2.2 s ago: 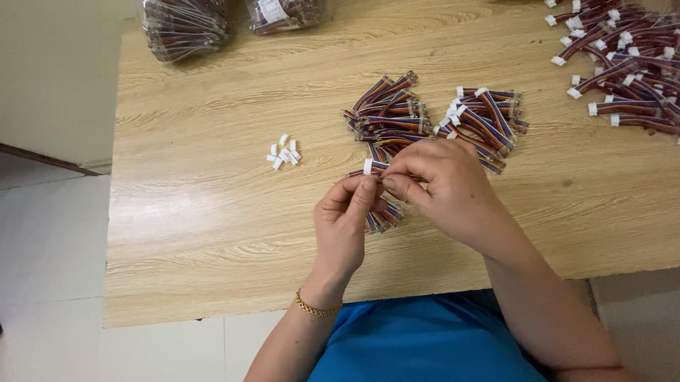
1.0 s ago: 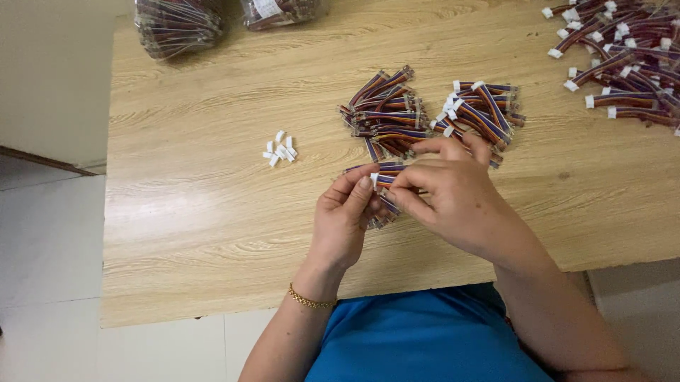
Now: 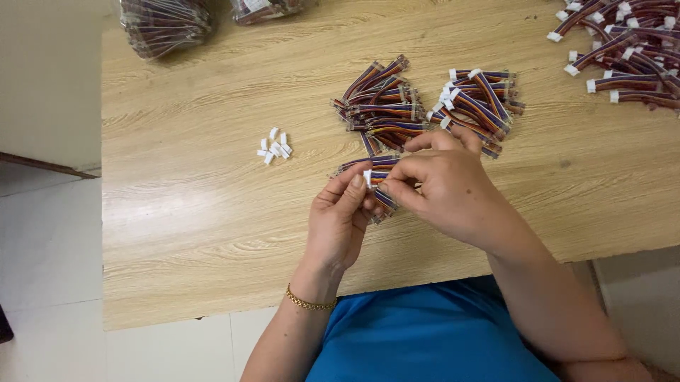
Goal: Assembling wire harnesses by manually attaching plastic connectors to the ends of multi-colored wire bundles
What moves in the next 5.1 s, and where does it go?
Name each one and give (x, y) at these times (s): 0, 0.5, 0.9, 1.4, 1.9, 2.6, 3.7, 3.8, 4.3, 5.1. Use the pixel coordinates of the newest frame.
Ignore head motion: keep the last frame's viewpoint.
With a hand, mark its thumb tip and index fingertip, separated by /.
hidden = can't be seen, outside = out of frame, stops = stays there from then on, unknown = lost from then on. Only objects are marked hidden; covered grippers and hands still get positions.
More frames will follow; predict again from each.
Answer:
multi-colored wire bundle with white connector: (382, 177) (384, 176) (385, 177) (385, 177) (385, 175) (385, 169) (423, 132) (447, 115) hidden hidden
left hand: (361, 179)/(370, 166) (363, 179)/(370, 166) (364, 179)/(370, 167) (365, 179)/(371, 166) (369, 182)/(374, 166) (368, 178)/(369, 162) (329, 255)/(323, 236) (315, 322)/(312, 310) unknown
right hand: (385, 183)/(392, 190) (385, 180)/(394, 188) (385, 185)/(396, 193) (383, 184)/(394, 190) (385, 180)/(396, 188) (387, 176)/(395, 184) (425, 143)/(420, 141) (450, 127)/(448, 124) (400, 159)/(400, 157) (398, 158)/(400, 152)

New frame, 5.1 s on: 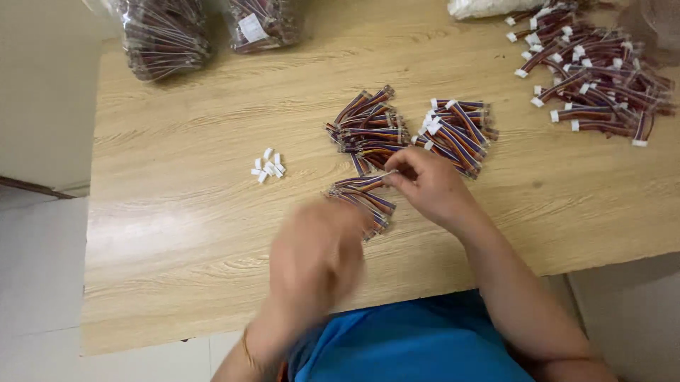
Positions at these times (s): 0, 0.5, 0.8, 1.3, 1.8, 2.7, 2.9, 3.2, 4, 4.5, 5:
multi-colored wire bundle: (374, 178) (381, 174) (367, 173) (364, 172) (369, 195) (385, 188) (382, 188) (370, 198) (376, 196) (381, 179) (382, 193)
left hand: (348, 230)/(365, 219) (381, 201)/(382, 175) (354, 189)/(357, 178) (361, 201)/(343, 157) (359, 206)/(356, 186) (359, 203)/(365, 211) (355, 203)/(359, 207) (366, 206)/(361, 202) (266, 145)/(260, 139) (264, 151)/(265, 149) (323, 173)/(319, 159)
right hand: (386, 177)/(387, 171) (379, 171)/(382, 162) (389, 161)/(395, 149) (388, 162)/(390, 151) (373, 186)/(378, 160) (410, 171)/(412, 148) (404, 172)/(407, 148) (372, 200)/(374, 196) (369, 192)/(368, 200) (377, 182)/(375, 183) (378, 194)/(378, 201)

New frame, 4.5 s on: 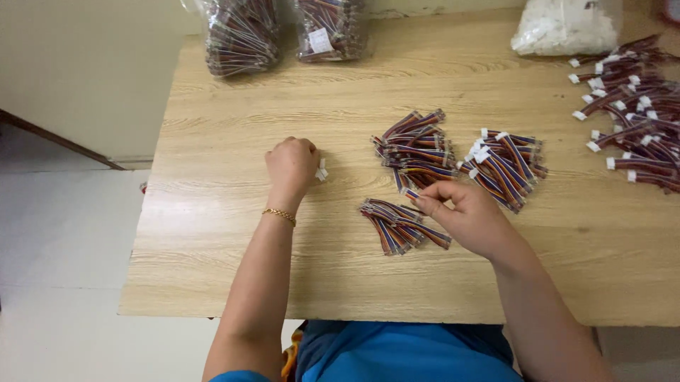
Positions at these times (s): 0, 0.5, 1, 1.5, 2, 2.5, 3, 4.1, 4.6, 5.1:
multi-colored wire bundle: (423, 199) (424, 213) (420, 220) (419, 219) (420, 219) (420, 218) (422, 218) (432, 221) stops
small white plastic connector: hidden (371, 181) (396, 207) (396, 208) (398, 209) (398, 209) (397, 209) (403, 214) stops
left hand: (311, 154)/(312, 153) (370, 184)/(368, 170) (387, 204)/(396, 194) (387, 203)/(396, 194) (389, 204)/(397, 195) (391, 206)/(398, 195) (391, 208)/(398, 194) (397, 213)/(401, 200) stops
right hand: (420, 202)/(418, 202) (421, 213)/(420, 220) (420, 219)/(419, 226) (418, 217)/(416, 226) (421, 215)/(419, 225) (421, 216)/(420, 226) (422, 219)/(423, 227) stops

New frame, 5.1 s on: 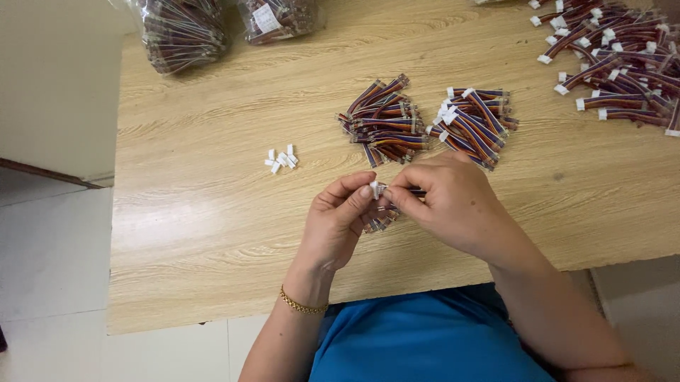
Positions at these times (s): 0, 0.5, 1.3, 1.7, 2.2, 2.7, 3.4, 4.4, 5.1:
multi-colored wire bundle: (406, 192) (405, 193) (405, 193) (406, 191) (401, 195) (393, 193) stops

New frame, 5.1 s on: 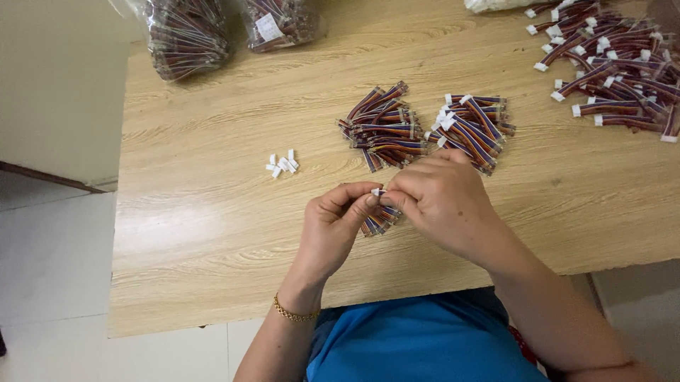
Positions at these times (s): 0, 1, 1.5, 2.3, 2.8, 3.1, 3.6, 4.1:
multi-colored wire bundle: (389, 193) (391, 174) (379, 172) (380, 181) stops
small white plastic connector: (376, 192) (356, 170) (361, 170) (359, 176) (364, 182) stops
left hand: (375, 198)/(380, 187) (355, 183)/(361, 180) (364, 186)/(368, 186) (354, 182)/(363, 171) (358, 187)/(366, 173) (360, 187)/(368, 174) stops
right hand: (383, 194)/(395, 198) (401, 178)/(404, 187) (376, 183)/(378, 183) (376, 216)/(378, 217) (382, 191)/(387, 197) (384, 190)/(391, 198) stops

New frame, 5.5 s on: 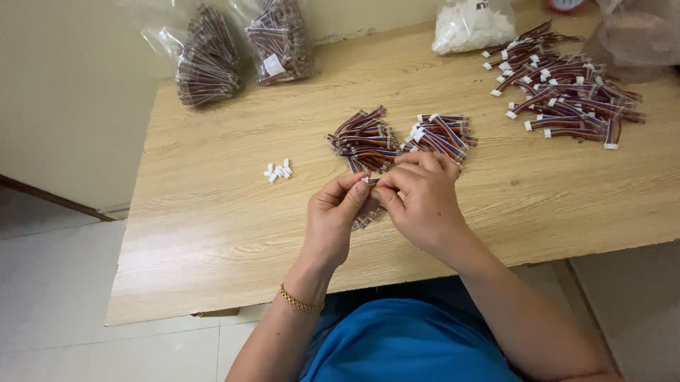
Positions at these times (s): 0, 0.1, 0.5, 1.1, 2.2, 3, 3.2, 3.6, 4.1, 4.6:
multi-colored wire bundle: (377, 180) (377, 176) (380, 164) (434, 161) hidden hidden hidden hidden hidden hidden
small white plastic connector: (365, 180) (364, 177) (360, 165) (413, 148) hidden hidden hidden hidden hidden hidden
multi-colored wire bundle: hidden hidden (380, 200) (381, 205) (377, 179) (375, 189) (380, 182) (374, 179) (367, 197) (367, 190)
left hand: (362, 184)/(366, 176) (361, 181)/(365, 174) (348, 170)/(353, 161) (332, 194)/(335, 185) (371, 190)/(375, 191) (374, 195)/(379, 197) (370, 193)/(375, 199) (357, 188)/(362, 192) (363, 198)/(362, 200) (342, 178)/(347, 178)
right hand: (375, 188)/(382, 194) (376, 184)/(381, 189) (389, 167)/(385, 164) (388, 216)/(394, 204) (381, 162)/(382, 146) (376, 173)/(369, 158) (391, 161)/(388, 143) (389, 162)/(383, 149) (372, 194)/(375, 194) (363, 190)/(369, 193)

